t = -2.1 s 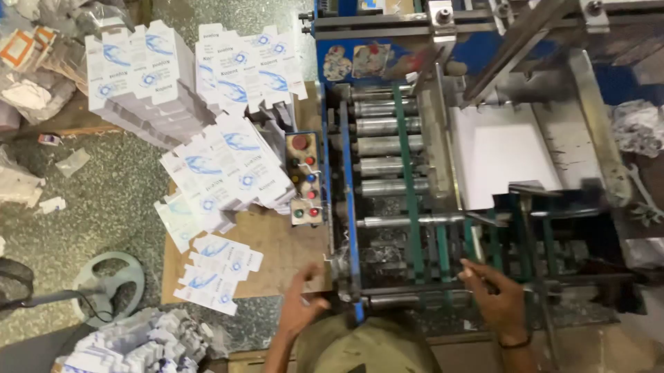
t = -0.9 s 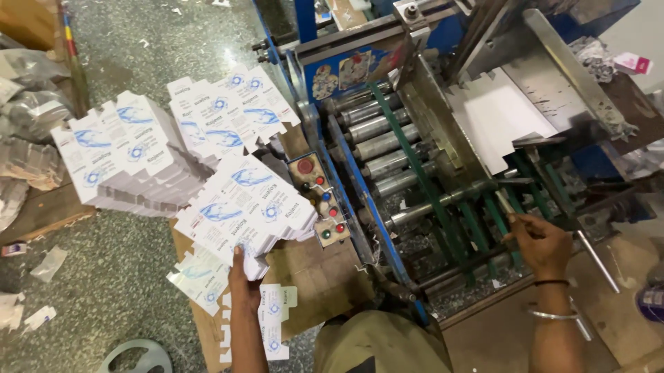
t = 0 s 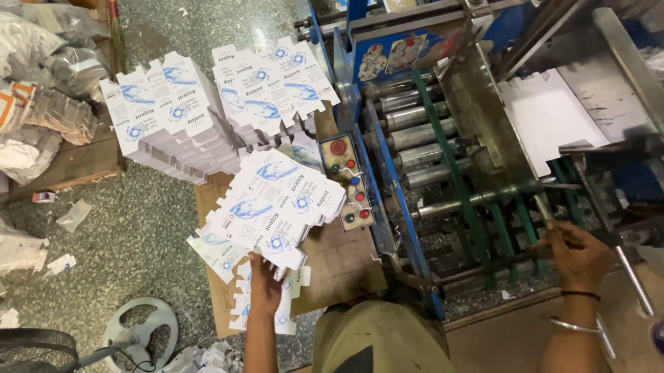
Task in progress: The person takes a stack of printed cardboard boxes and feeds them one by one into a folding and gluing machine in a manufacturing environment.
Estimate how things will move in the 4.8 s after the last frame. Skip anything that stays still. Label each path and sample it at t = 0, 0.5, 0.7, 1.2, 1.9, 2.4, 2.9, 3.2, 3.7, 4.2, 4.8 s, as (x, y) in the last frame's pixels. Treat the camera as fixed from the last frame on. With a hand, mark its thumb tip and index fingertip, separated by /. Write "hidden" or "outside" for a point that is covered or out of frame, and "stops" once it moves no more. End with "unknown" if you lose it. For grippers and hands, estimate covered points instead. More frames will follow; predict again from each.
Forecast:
stack of printed flat carton blanks: (276, 205) (281, 208) (279, 208) (281, 206) (266, 201) (254, 189) (254, 168) (253, 168) (257, 174) (261, 172) (266, 173)
left hand: (250, 254)/(267, 245) (247, 237)/(260, 226) (250, 235)/(259, 225) (250, 235)/(261, 235) (213, 243)/(236, 244) (177, 173)/(206, 177) (185, 165)/(203, 152) (188, 182)/(213, 169) (202, 206)/(217, 189) (240, 227)/(222, 191) (267, 208)/(253, 190)
right hand: (547, 222)/(549, 224) (456, 244)/(469, 230) (333, 270)/(325, 244) (304, 237)/(291, 230) (288, 224)/(285, 205) (283, 222)/(285, 181) (292, 200)/(293, 150) (278, 201)/(288, 152) (289, 209)/(290, 157) (291, 203)/(294, 152) (292, 203)/(289, 165)

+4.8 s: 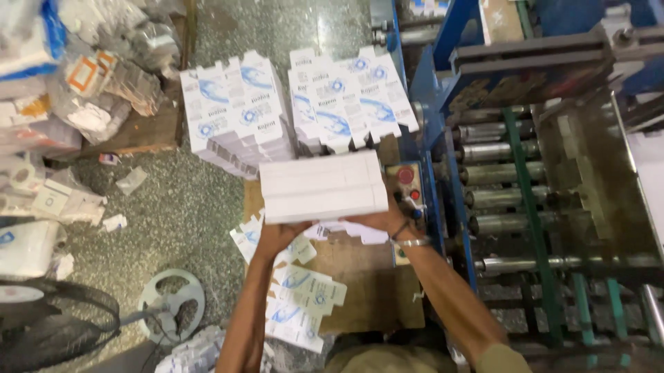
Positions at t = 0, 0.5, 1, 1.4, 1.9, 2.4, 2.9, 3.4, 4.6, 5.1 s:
stack of printed flat carton blanks: (324, 188) (319, 186) (320, 189) (318, 192) (318, 188) (319, 189) (313, 185) (338, 250) outside outside
left hand: (315, 221)/(304, 199) (313, 222)/(304, 202) (310, 223)/(294, 196) (301, 231)/(280, 183) (301, 228)/(273, 181) (299, 226)/(273, 178) (294, 222)/(262, 168) (302, 276)/(269, 204) outside/(455, 284) (495, 317)/(478, 288)
right hand: (341, 219)/(346, 178) (338, 218)/(346, 188) (340, 220)/(344, 186) (342, 229)/(343, 190) (346, 225)/(344, 191) (349, 226)/(350, 207) (341, 217)/(346, 191) (356, 284)/(353, 246) outside/(575, 357) outside

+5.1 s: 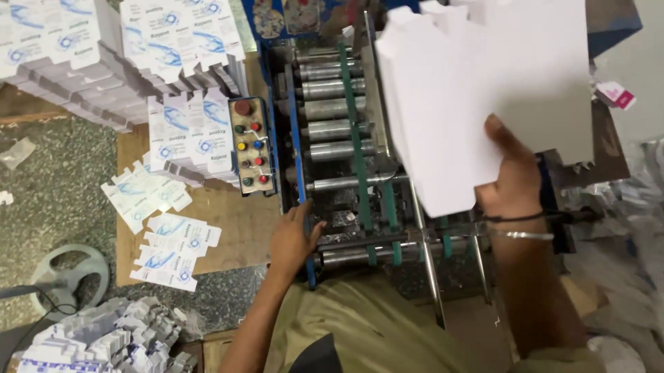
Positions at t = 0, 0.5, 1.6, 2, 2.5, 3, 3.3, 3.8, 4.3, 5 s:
stack of printed flat carton blanks: (482, 98) (460, 97) (450, 93) (455, 90) stops
left hand: (323, 223)/(309, 200) (322, 223)/(308, 204) (324, 227)/(311, 208) (328, 227)/(315, 205) (327, 226)/(316, 204) (324, 222)/(314, 206) (322, 220)/(312, 208) (326, 221)/(314, 206) (334, 244)/(322, 214) (330, 236)/(328, 199)
right hand: (491, 122)/(476, 112) (454, 101)/(456, 90) (474, 93)/(460, 86) (485, 112)/(465, 110) (451, 159)/(440, 159) (468, 127)/(434, 131) (471, 126)/(441, 124) (434, 177)/(419, 165) (406, 223)/(403, 210) (413, 222)/(408, 210)

